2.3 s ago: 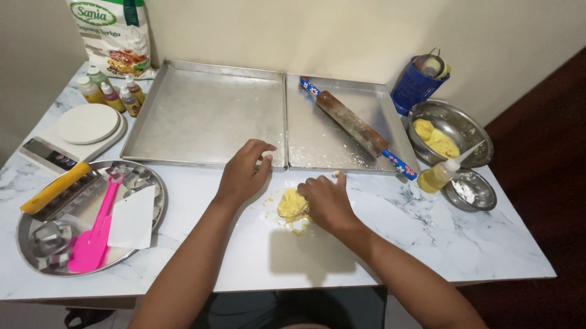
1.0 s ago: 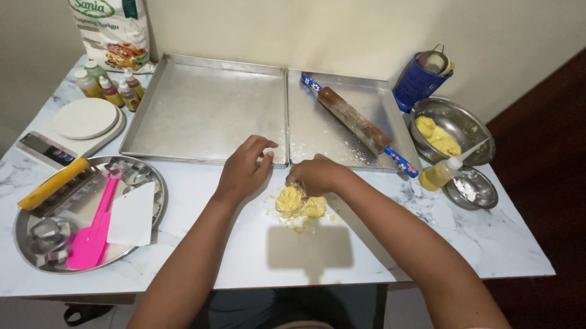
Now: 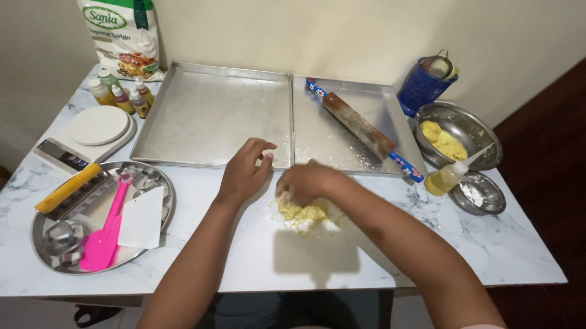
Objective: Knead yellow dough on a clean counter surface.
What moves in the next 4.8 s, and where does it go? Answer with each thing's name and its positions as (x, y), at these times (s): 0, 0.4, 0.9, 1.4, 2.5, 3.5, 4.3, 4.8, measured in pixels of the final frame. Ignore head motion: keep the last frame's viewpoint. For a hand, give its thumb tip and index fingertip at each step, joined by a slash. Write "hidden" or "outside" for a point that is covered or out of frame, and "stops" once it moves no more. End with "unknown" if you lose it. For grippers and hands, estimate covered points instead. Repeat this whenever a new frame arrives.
lump of yellow dough: (301, 209) (304, 215) (326, 210) (321, 209) (324, 207) (326, 211) (320, 220) (320, 222)
right hand: (293, 204)/(277, 198) (307, 217)/(296, 206) (342, 217)/(335, 206) (325, 228)/(309, 196) (333, 226)/(318, 193) (337, 203)/(314, 189) (334, 220)/(312, 209) (342, 221)/(301, 193)

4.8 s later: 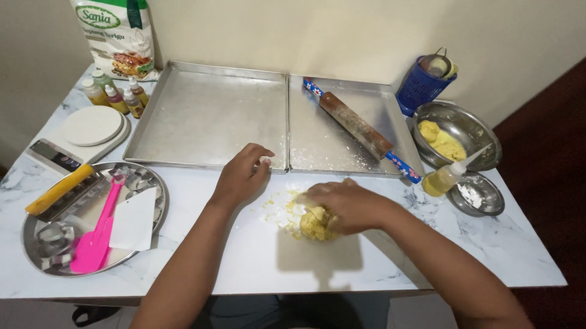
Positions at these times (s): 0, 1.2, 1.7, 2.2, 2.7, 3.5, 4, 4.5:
lump of yellow dough: (317, 223) (308, 190) (302, 205) (302, 209) (295, 210) (296, 209) (286, 216) (304, 211)
right hand: (338, 222)/(297, 194) (314, 186)/(311, 164) (312, 212)/(290, 189) (316, 209)/(289, 197) (300, 198)/(286, 199) (303, 205)/(287, 189) (291, 226)/(282, 213) (309, 233)/(297, 213)

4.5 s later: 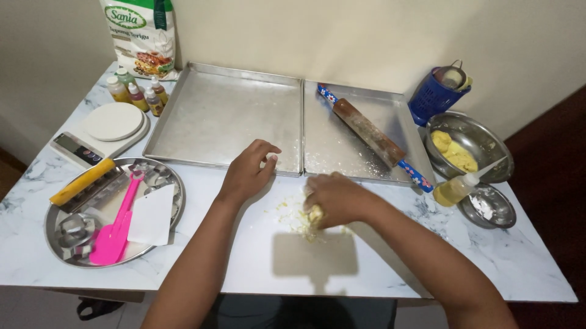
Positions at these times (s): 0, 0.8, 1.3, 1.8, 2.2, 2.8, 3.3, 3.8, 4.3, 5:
lump of yellow dough: (315, 214) (344, 209) (332, 207) (337, 207) (328, 212) (330, 196) (304, 216) (301, 219) (295, 214) (299, 209)
right hand: (319, 236)/(308, 215) (355, 222)/(341, 202) (342, 215)/(335, 202) (350, 217)/(338, 189) (339, 220)/(321, 198) (331, 208)/(329, 175) (313, 211)/(303, 196) (315, 233)/(294, 200) (305, 220)/(297, 203) (319, 211)/(299, 191)

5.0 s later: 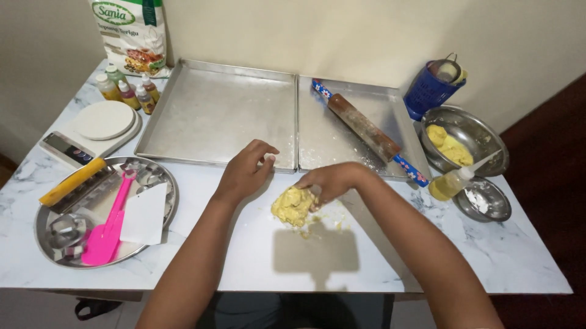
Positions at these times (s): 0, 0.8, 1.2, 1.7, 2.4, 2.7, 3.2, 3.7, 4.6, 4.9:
lump of yellow dough: (294, 206) (293, 208) (287, 208) (285, 206) (281, 216) (279, 217) (297, 208) (320, 205) (315, 207) (311, 207)
right hand: (314, 207)/(294, 187) (294, 201)/(304, 188) (297, 208)/(289, 196) (296, 200)/(286, 190) (283, 237)/(260, 209) (284, 229)/(270, 213) (308, 223)/(286, 215) (326, 210)/(312, 194) (324, 205)/(299, 190) (317, 202)/(299, 189)

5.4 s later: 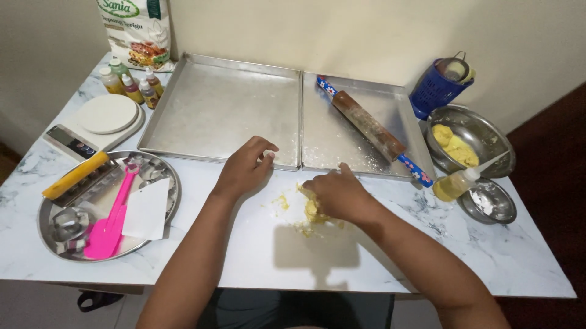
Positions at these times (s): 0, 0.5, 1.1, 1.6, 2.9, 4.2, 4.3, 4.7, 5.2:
lump of yellow dough: (315, 209) (317, 205) (324, 202) (325, 212) (289, 200) (289, 198) (290, 199) (286, 201) (284, 200)
left hand: (273, 155)/(276, 151) (272, 154)/(275, 151) (273, 154)/(276, 150) (273, 153)/(275, 150) (261, 149)/(264, 143) (264, 153)/(267, 149) stops
right hand: (319, 201)/(302, 188) (310, 212)/(308, 177) (324, 217)/(326, 187) (328, 230)/(323, 200) (304, 211)/(281, 161) (296, 205)/(281, 188) (302, 203)/(279, 179) (301, 209)/(284, 193) (300, 203)/(287, 182)

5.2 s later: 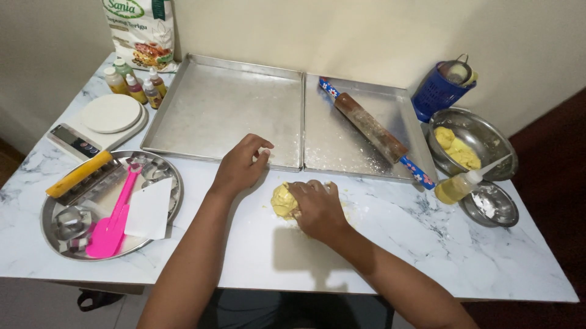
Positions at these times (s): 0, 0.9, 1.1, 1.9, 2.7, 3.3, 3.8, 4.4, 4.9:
lump of yellow dough: (287, 200) (290, 205) (296, 209) (322, 198) (323, 207) (303, 208) (316, 207) (316, 207) (307, 206)
right hand: (302, 204)/(290, 182) (295, 222)/(291, 194) (303, 234)/(297, 205) (331, 210)/(332, 185) (331, 217)/(324, 192) (311, 228)/(302, 191) (333, 203)/(330, 166) (332, 209)/(299, 186) (317, 202)/(290, 191)

